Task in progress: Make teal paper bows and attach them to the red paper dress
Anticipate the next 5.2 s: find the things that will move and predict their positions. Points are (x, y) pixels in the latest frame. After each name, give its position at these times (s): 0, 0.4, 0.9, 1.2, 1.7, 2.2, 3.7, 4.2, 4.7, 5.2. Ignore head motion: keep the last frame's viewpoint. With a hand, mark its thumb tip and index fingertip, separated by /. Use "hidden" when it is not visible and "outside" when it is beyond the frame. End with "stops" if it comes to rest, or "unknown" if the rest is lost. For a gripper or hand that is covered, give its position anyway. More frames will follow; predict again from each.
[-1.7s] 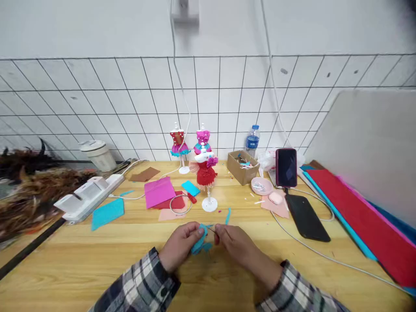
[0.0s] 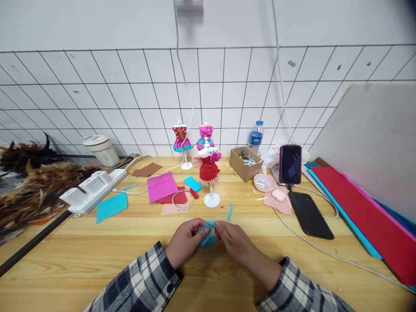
wide teal paper strip: (206, 236) (207, 237) (192, 236) (197, 236) (198, 234) (203, 227) stops
black thread snips: (213, 225) (213, 223) (246, 209) (237, 199) stops
narrow teal paper scrap: (230, 212) (230, 212) (230, 212) (229, 215) (221, 207) (241, 147) hidden hidden hidden hidden
small teal paper offcut: (212, 241) (212, 241) (212, 241) (227, 226) (220, 204) (240, 142) hidden hidden hidden hidden
left hand: (214, 229)/(210, 235) (216, 231)/(211, 236) (200, 218)/(199, 218) (203, 216)/(203, 214) (201, 251)/(206, 240) (195, 257)/(209, 240) unknown
right hand: (216, 222)/(219, 240) (215, 223)/(217, 237) (244, 212)/(246, 206) (224, 231)/(228, 215) (223, 209)/(220, 206) (240, 153)/(243, 156) (218, 179)/(221, 175) (219, 173)/(224, 174) (265, 197)/(260, 195) (263, 199)/(263, 198)

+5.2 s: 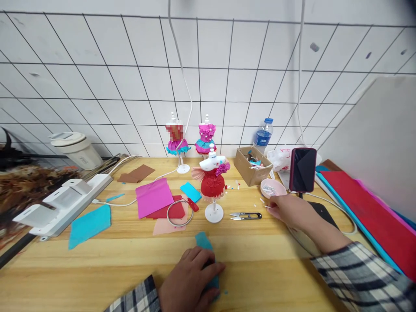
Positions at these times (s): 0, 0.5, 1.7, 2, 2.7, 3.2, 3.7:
small white paper sliver: (267, 207) hidden (244, 209) hidden hidden hidden hidden
left hand: (213, 294)/(227, 269) (213, 292)/(227, 270) (216, 301)/(227, 273) (217, 302)/(228, 272) (216, 302)/(228, 271) stops
right hand: (273, 211)/(273, 210) (265, 210)/(257, 198) (246, 204)/(241, 199) (243, 199)/(243, 201) (233, 199)/(226, 197) (247, 173)/(245, 170) (249, 164)/(248, 163)

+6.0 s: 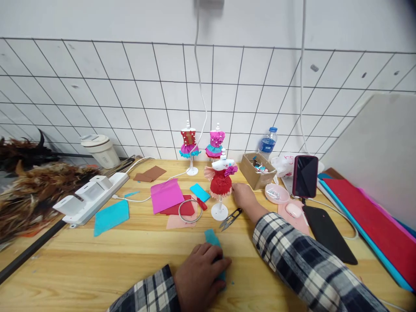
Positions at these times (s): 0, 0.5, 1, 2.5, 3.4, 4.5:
wide teal paper strip: (214, 247) (214, 247) (214, 247) (214, 247) (214, 247) (223, 260)
right hand: (234, 191)/(232, 192) (234, 193)/(233, 195) (262, 163)/(260, 162) (238, 195)/(236, 197) (268, 171)/(260, 166) (263, 167)/(260, 165)

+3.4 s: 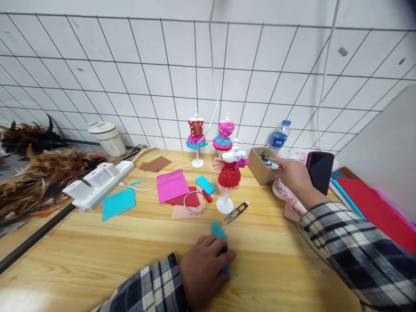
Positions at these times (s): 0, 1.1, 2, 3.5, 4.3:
wide teal paper strip: (221, 241) (228, 252) (231, 246) stops
black thread snips: (237, 212) (237, 212) (257, 212) (254, 209) (262, 214)
thin white tape roll: (196, 202) (196, 202) (196, 202) (192, 201) (225, 227)
small red paper scrap: (207, 196) (207, 196) (207, 196) (200, 191) (223, 210)
left hand: (228, 280)/(239, 256) (230, 281)/(241, 259) (234, 278)/(236, 260) (200, 207)/(198, 191) (236, 248)/(238, 255)
right hand: (279, 166)/(269, 160) (273, 162)/(269, 159) (258, 217)/(259, 213) (261, 206)/(256, 205) (245, 239)/(243, 223)

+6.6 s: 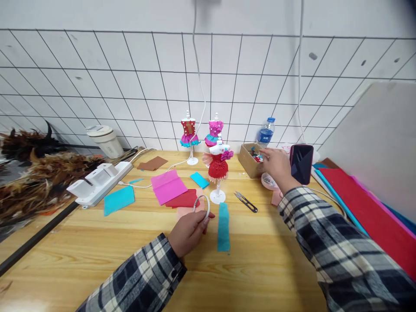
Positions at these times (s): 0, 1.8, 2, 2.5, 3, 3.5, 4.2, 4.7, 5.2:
thin white tape roll: (202, 208) (205, 212) (205, 211) (206, 213) (216, 220) (222, 226) (214, 218) stops
left hand: (208, 219)/(214, 218) (211, 222)/(217, 222) (210, 222)/(216, 222) (214, 226)/(220, 225) (221, 228)/(225, 233) (217, 225)/(225, 225) (218, 244)/(227, 223) (220, 242)/(226, 218) (219, 237)/(224, 217)
right hand: (263, 157)/(258, 152) (262, 157)/(261, 155) (264, 156)/(265, 155) (223, 224)/(221, 215) (223, 228)/(218, 220) (231, 222)/(225, 223) (234, 254)/(232, 257) (348, 281)/(342, 274) (342, 277)/(348, 287)

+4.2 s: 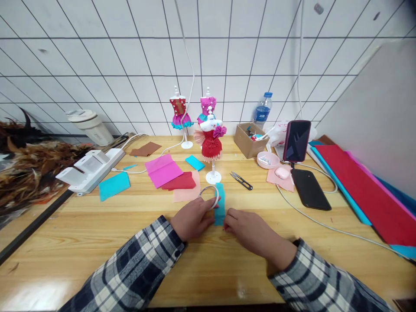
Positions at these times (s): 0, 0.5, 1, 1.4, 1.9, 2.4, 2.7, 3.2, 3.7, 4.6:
left hand: (213, 220)/(221, 200) (214, 218)/(220, 196) (213, 213)/(218, 195) (208, 204)/(212, 189) (207, 203)/(213, 191) (216, 212)/(222, 208) (214, 212)/(224, 207) (216, 214)/(221, 206) (216, 214)/(220, 204) (212, 210)/(214, 210)
right hand: (229, 228)/(227, 230) (332, 243)/(327, 238) (326, 240)/(331, 248) (265, 143)/(267, 147) (262, 137)/(259, 136) (218, 208)/(220, 193) (221, 210)/(221, 196) (220, 211)/(225, 203) (220, 211)/(220, 198) (223, 203)/(222, 204)

